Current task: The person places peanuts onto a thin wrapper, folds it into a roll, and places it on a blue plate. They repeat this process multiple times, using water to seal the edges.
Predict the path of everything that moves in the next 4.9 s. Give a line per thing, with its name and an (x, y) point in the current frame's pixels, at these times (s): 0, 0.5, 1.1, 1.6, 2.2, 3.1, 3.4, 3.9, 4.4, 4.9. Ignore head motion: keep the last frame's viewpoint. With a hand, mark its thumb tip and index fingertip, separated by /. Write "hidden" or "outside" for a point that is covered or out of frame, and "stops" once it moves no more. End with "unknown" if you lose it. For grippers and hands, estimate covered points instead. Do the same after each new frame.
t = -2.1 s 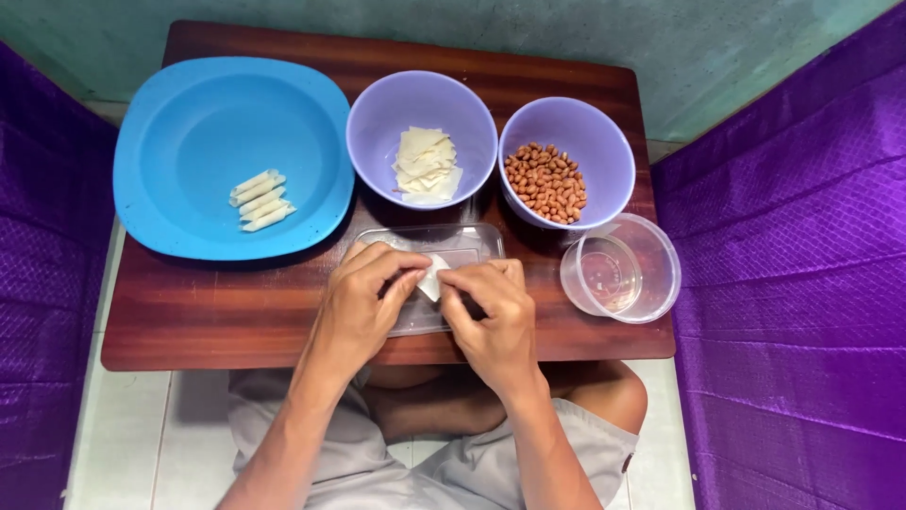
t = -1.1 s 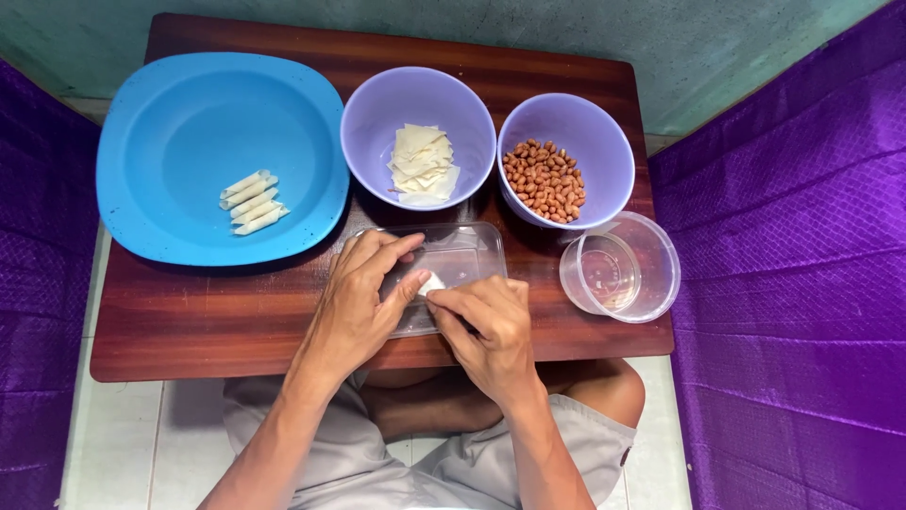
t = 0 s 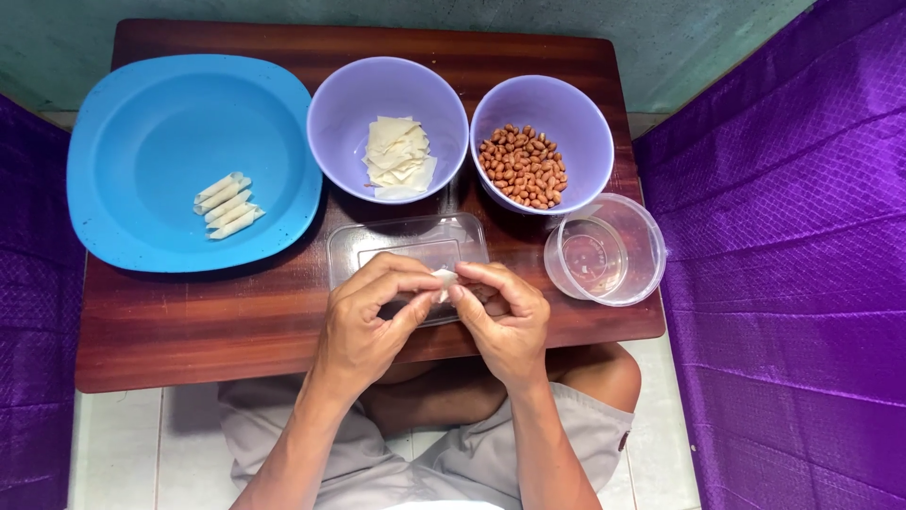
thin white pastry wrapper: (443, 283) (443, 283) (443, 289) (449, 279) (444, 278) (425, 277) (413, 266) (413, 269) (434, 264) (434, 264)
left hand: (438, 292)/(444, 283) (440, 285)/(441, 268) (448, 312)/(456, 265) (439, 304)/(459, 277) (439, 287)/(439, 265) (426, 286)/(429, 258) (391, 262)/(399, 249) (403, 285)/(407, 271) (474, 216)/(486, 179) (496, 203)/(499, 195)
right hand: (451, 289)/(455, 271) (454, 290)/(463, 261) (462, 282)/(461, 272) (471, 276)/(468, 267) (443, 297)/(450, 269) (445, 282)/(444, 274) (426, 277)/(420, 275) (435, 284)/(425, 279) (512, 193)/(505, 146) (572, 143)/(546, 132)

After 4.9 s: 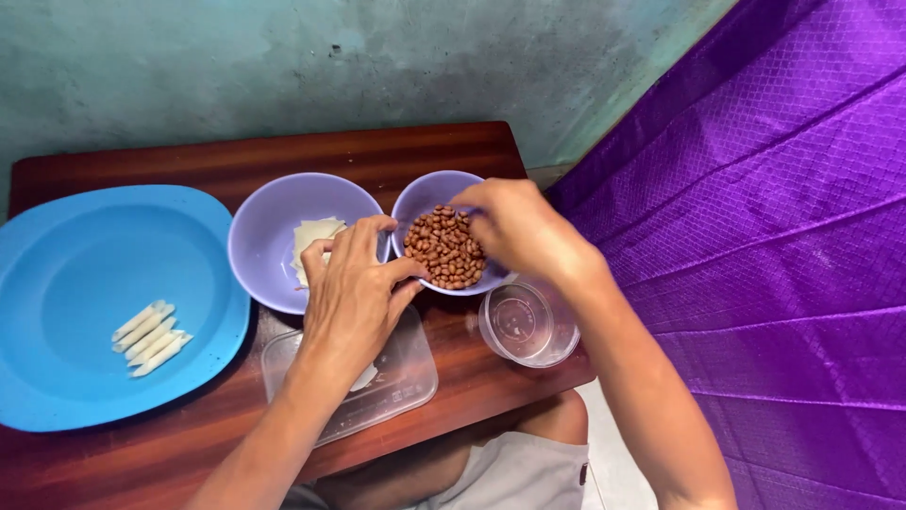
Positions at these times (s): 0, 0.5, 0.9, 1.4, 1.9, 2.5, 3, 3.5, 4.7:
thin white pastry wrapper: (364, 377) (364, 377) (364, 377) (364, 377) (348, 369) (349, 367) (349, 369) (349, 366) (353, 357)
left hand: (420, 288)/(421, 280) (419, 286)/(422, 278) (419, 286)/(425, 278) (360, 381)/(365, 367) (349, 390)/(350, 388) (349, 386)/(351, 384) (350, 390)/(350, 386) (348, 388)/(351, 382) (349, 376)/(351, 370)
right hand: (477, 223)/(454, 215) (471, 249)/(473, 243) (467, 260)/(472, 260) (423, 367)/(402, 353) (353, 381)/(353, 377) (357, 386)/(351, 383) (358, 386)/(349, 391) (352, 380)/(350, 376) (356, 373)/(354, 371)

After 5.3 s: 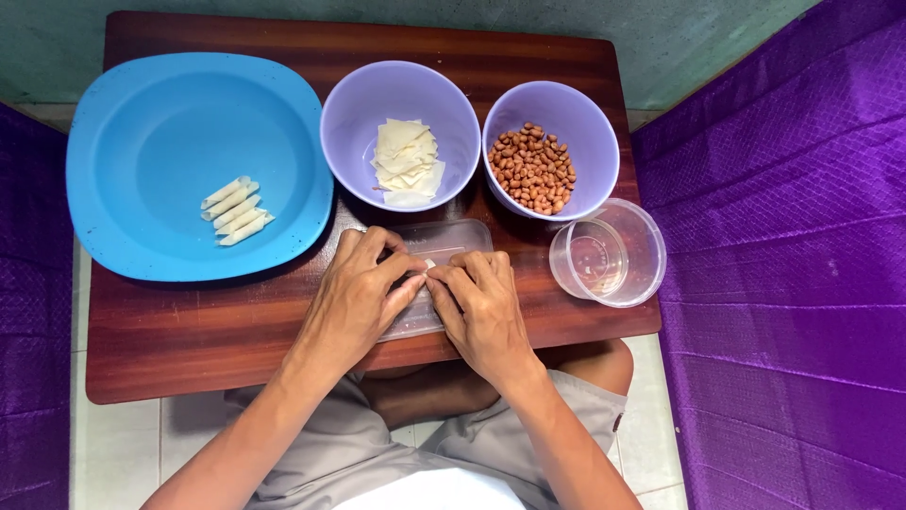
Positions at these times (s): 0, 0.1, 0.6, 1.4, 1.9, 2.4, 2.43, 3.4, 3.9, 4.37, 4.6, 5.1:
thin white pastry wrapper: (429, 265) (429, 265) (427, 265) (444, 290) (447, 297) (462, 288) (469, 287) (549, 287) (544, 293) (536, 300) (528, 307) (521, 309)
left hand: (419, 278)/(423, 271) (418, 280)/(422, 275) (419, 279)/(418, 274) (422, 289)/(441, 273) (444, 304)/(453, 285) (469, 290)/(469, 289) (472, 291)/(472, 290) (553, 292)/(553, 294) (547, 289)/(548, 295) (536, 299)/(537, 304) (534, 309)/(530, 307) (517, 324)/(515, 316)
right hand: (427, 278)/(427, 277) (427, 278)/(427, 277) (429, 278)/(428, 271) (447, 288)/(437, 306) (448, 290)/(441, 306) (497, 310)/(483, 310) (513, 314)/(501, 309) (631, 332)/(562, 295) (612, 342)/(561, 299) (576, 311)/(565, 307) (554, 317)/(541, 306) (530, 346)/(528, 316)

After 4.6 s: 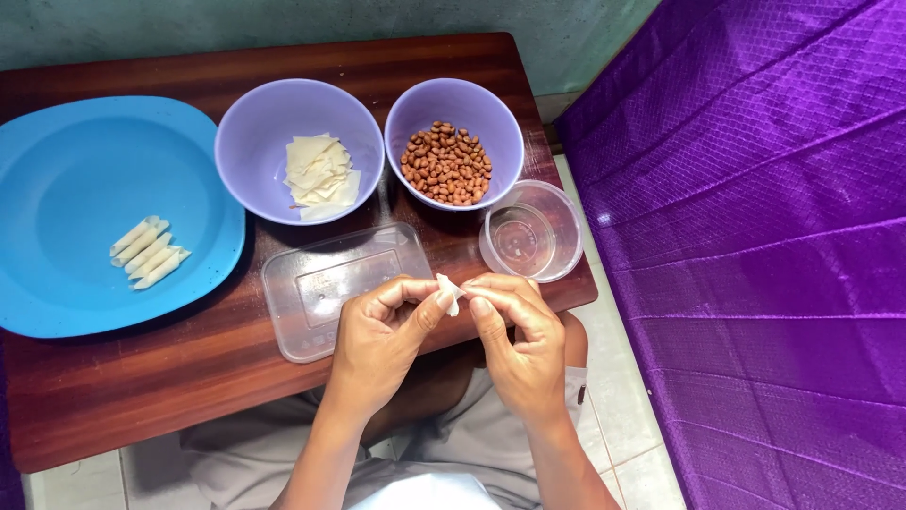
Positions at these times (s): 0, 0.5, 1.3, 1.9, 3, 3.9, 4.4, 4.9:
thin white pastry wrapper: (447, 295) (439, 298) (433, 310) (430, 365) (423, 360) (67, 247) (71, 248) (75, 242)
left hand: (458, 296)/(456, 296) (444, 313)/(442, 307) (443, 324)/(439, 317) (438, 379)/(418, 360) (416, 375)/(415, 360) (21, 236)/(22, 201) (49, 234)/(55, 202) (50, 234)/(59, 202)
right hand: (474, 300)/(461, 292) (454, 332)/(447, 304) (456, 342)/(443, 317) (436, 377)/(435, 364) (423, 363)/(429, 357) (109, 227)/(121, 233) (117, 220)/(132, 234) (127, 214)/(127, 223)

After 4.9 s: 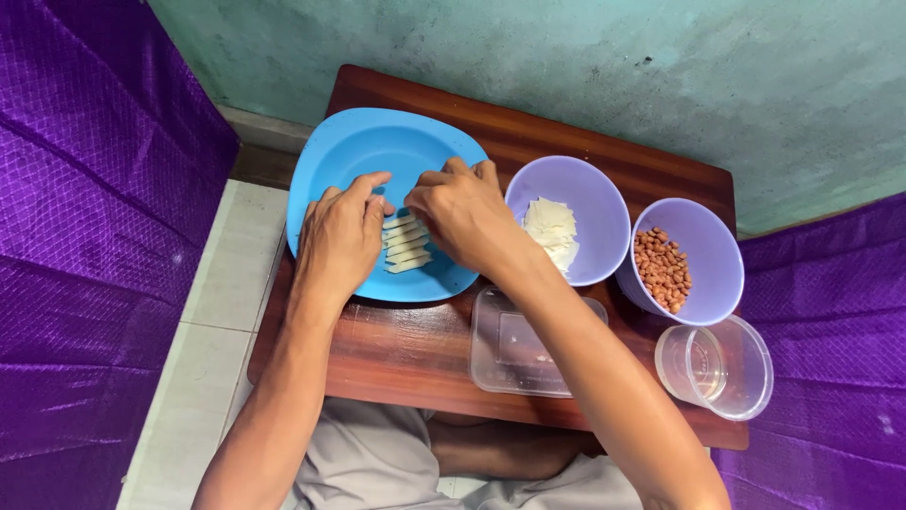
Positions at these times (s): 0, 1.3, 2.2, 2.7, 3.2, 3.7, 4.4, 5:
thin white pastry wrapper: hidden hidden (637, 277) (613, 337) (582, 357) (569, 359) (581, 365) (569, 363)
left hand: (376, 203)/(388, 181) (569, 209)/(582, 203) (625, 284)/(621, 279) (593, 329)/(595, 330) (585, 355)/(590, 343) (569, 343)/(573, 341) (574, 361)/(577, 341) (564, 353)/(578, 325)
right hand: (427, 211)/(428, 219) (594, 244)/(580, 227) (662, 281)/(669, 246) (650, 339)/(651, 311) (591, 363)/(600, 339) (580, 356)/(588, 335) (591, 346)/(605, 318) (574, 344)/(591, 314)

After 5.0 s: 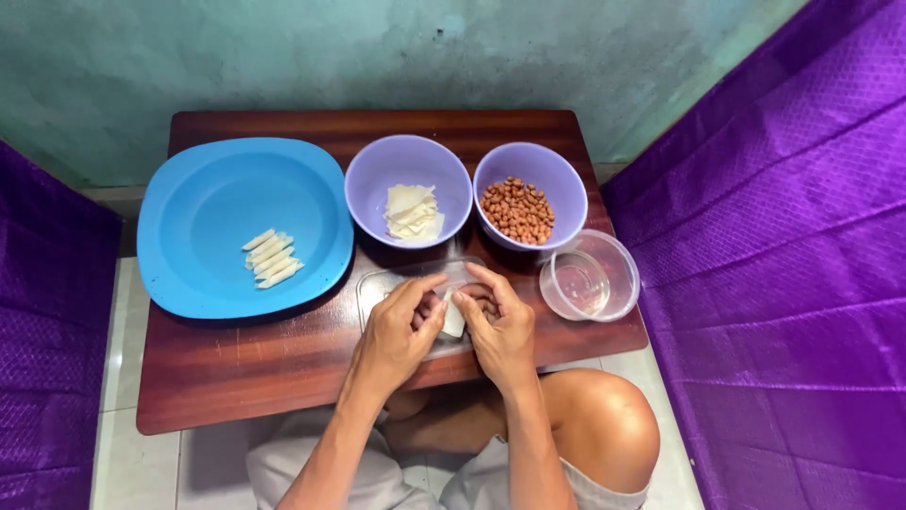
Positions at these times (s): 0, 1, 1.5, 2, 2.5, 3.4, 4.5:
thin white pastry wrapper: (452, 315) (444, 304) (444, 299) (462, 292) hidden hidden (442, 301)
left hand: (442, 307)/(448, 277) (439, 320)/(433, 307) (435, 327)/(431, 307) (453, 248)/(452, 211) (522, 230)/(533, 188) (520, 224)/(532, 174) (439, 328)/(435, 317)
right hand: (457, 296)/(465, 265) (485, 284)/(469, 277) (464, 310)/(464, 284) (528, 264)/(538, 266) (527, 219)/(520, 205) (540, 219)/(552, 216) (453, 316)/(446, 311)

